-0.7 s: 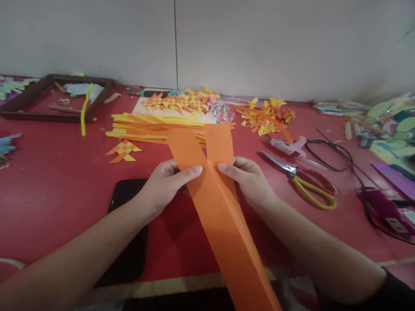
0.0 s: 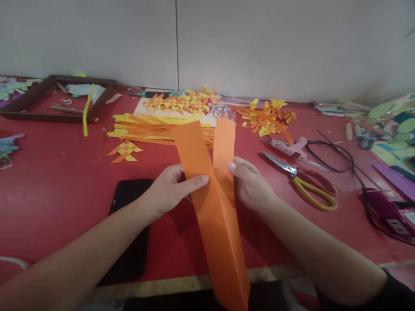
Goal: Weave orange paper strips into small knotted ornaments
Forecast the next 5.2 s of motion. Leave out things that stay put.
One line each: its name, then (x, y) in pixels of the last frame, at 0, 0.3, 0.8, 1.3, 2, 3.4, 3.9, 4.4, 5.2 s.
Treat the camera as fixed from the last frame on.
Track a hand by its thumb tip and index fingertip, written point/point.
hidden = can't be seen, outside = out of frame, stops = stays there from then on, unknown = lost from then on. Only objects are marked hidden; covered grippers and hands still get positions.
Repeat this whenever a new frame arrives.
orange paper strip: (228, 200) (228, 199) (234, 203) (229, 206) (227, 191) (225, 190) (225, 190) (224, 190) (222, 168)
orange paper strip: (209, 212) (209, 214) (210, 216) (206, 210) (208, 206) (201, 196) (201, 196) (200, 196) (194, 175)
left hand: (211, 177)/(211, 176) (208, 173)/(210, 170) (206, 171)/(208, 169) (209, 174)/(211, 170) (214, 183)/(214, 184) (210, 179)/(214, 166) (208, 179)/(212, 168) (209, 178)/(211, 171) (209, 181)/(210, 171)
right hand: (224, 163)/(217, 161) (217, 169)/(213, 164) (218, 167)/(215, 163) (218, 172)/(214, 168) (220, 167)/(218, 165) (216, 175)/(213, 169) (216, 175)/(213, 168) (216, 174)/(214, 169) (214, 176)/(212, 173)

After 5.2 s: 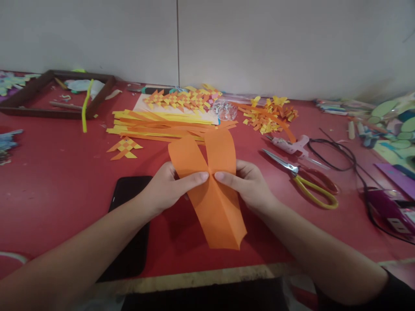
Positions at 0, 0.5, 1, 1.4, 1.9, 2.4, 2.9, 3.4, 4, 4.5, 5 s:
orange paper strip: (223, 166) (229, 155) (218, 150) (220, 148) (227, 145) (228, 143) (242, 137) (214, 166) (229, 188) (238, 177) (240, 177)
orange paper strip: (195, 173) (193, 167) (193, 164) (193, 163) (191, 160) (195, 162) (195, 163) (193, 168) (222, 202) stops
left hand: (210, 179)/(210, 168) (209, 175)/(205, 182) (212, 179)/(204, 185) (210, 178)/(205, 184) (208, 172)/(208, 174) (219, 198)/(216, 206) (219, 194)/(212, 204) (210, 172)/(206, 173) (175, 141)/(165, 135) (206, 181)/(202, 159) (199, 171)/(197, 166)
right hand: (215, 174)/(213, 171) (221, 163)/(220, 164) (223, 159)/(224, 165) (226, 156)/(228, 165) (233, 150)/(234, 159) (233, 149)/(234, 160) (247, 142)/(248, 153) (218, 174)/(227, 179) (258, 186)/(275, 194) (271, 170)/(257, 173) (261, 160)/(254, 158)

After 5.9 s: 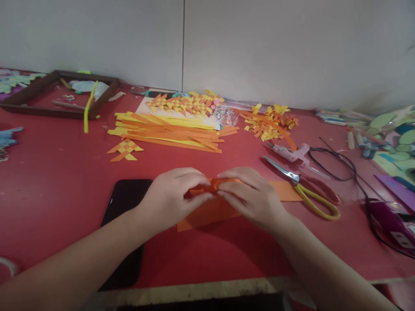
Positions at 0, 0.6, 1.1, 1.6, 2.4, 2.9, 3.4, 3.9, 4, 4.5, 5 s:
orange paper strip: (227, 184) (279, 181) (282, 179) (285, 176) (283, 172) (281, 172) (281, 169) (287, 166) (282, 165) (248, 158) (248, 144)
left hand: (214, 196)/(209, 187) (217, 187)/(208, 169) (217, 185)/(204, 180) (219, 187)/(215, 183) (218, 187)/(213, 187) (218, 187)/(213, 187) (215, 195)/(212, 183) (198, 167)/(186, 162) (200, 167)/(189, 159) (217, 190)/(210, 178) (216, 193)/(203, 179)
right hand: (222, 190)/(219, 188) (220, 184)/(218, 182) (217, 187)/(217, 186) (220, 181)/(221, 185) (221, 180)/(223, 185) (220, 180)/(222, 185) (215, 185)/(219, 195) (234, 166)/(239, 173) (230, 170)/(235, 177) (214, 190)/(215, 194) (222, 181)/(232, 187)

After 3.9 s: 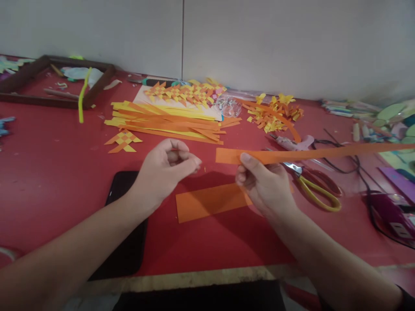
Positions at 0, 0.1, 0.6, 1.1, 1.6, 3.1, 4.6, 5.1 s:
orange paper strip: (295, 155) (289, 155) (252, 148) (253, 133) (238, 140) (248, 148) (239, 155) (234, 161)
left hand: (200, 158)/(187, 153) (202, 157)/(191, 150) (220, 181)/(213, 169) (219, 184)/(205, 170) (219, 187)/(214, 188) (224, 193)/(210, 196) (221, 194)/(210, 182) (220, 196)/(231, 186)
right hand: (238, 156)/(243, 165) (233, 160)/(238, 168) (216, 181)/(217, 185) (225, 172)/(235, 179) (222, 177)/(225, 180) (225, 178)/(224, 181) (227, 175)/(232, 181) (232, 170)/(238, 175)

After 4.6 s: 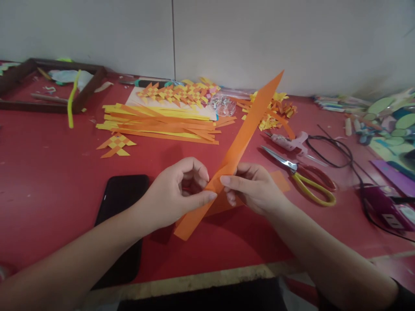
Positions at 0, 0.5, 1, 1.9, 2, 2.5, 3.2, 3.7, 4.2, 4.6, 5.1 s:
orange paper strip: (233, 155) (229, 162) (230, 165) (221, 164) (221, 164) (207, 159) (215, 175) (224, 172) (210, 191) (202, 205) (199, 205)
left hand: (216, 195)/(205, 184) (215, 198)/(227, 187) (212, 198)/(228, 181) (221, 196)/(225, 171) (221, 195)/(225, 170) (215, 181)/(210, 151) (219, 199)/(222, 168) (223, 214)/(228, 182) (215, 186)/(205, 175) (214, 189)/(208, 174) (215, 183)/(209, 192)
right hand: (222, 177)/(227, 182) (226, 171)/(233, 175) (228, 166)/(240, 175) (226, 166)/(231, 170) (224, 167)/(229, 171) (210, 190)/(215, 188) (219, 177)/(224, 180) (231, 163)/(236, 169) (217, 179)/(221, 182) stops

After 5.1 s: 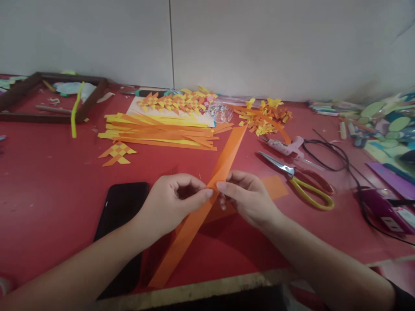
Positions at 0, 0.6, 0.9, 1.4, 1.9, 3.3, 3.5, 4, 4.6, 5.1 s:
orange paper strip: (198, 212) (197, 212) (195, 214) (192, 221) (191, 222) (186, 234) (187, 234) (195, 238) stops
left hand: (213, 190)/(208, 198) (212, 190)/(207, 199) (212, 189)/(208, 195) (211, 190)/(208, 198) (211, 192)/(206, 199) (212, 190)/(208, 198) (214, 191)/(212, 197) (215, 199)/(220, 195) (213, 204)/(225, 195) (211, 202)/(218, 192)
right hand: (216, 184)/(218, 188) (216, 184)/(218, 190) (213, 189)/(217, 194) (217, 182)/(223, 186) (215, 188)/(216, 190) (216, 186)/(221, 191) (217, 184)/(225, 191) (227, 170)/(230, 177) (222, 176)/(229, 181) (223, 177)/(228, 181)

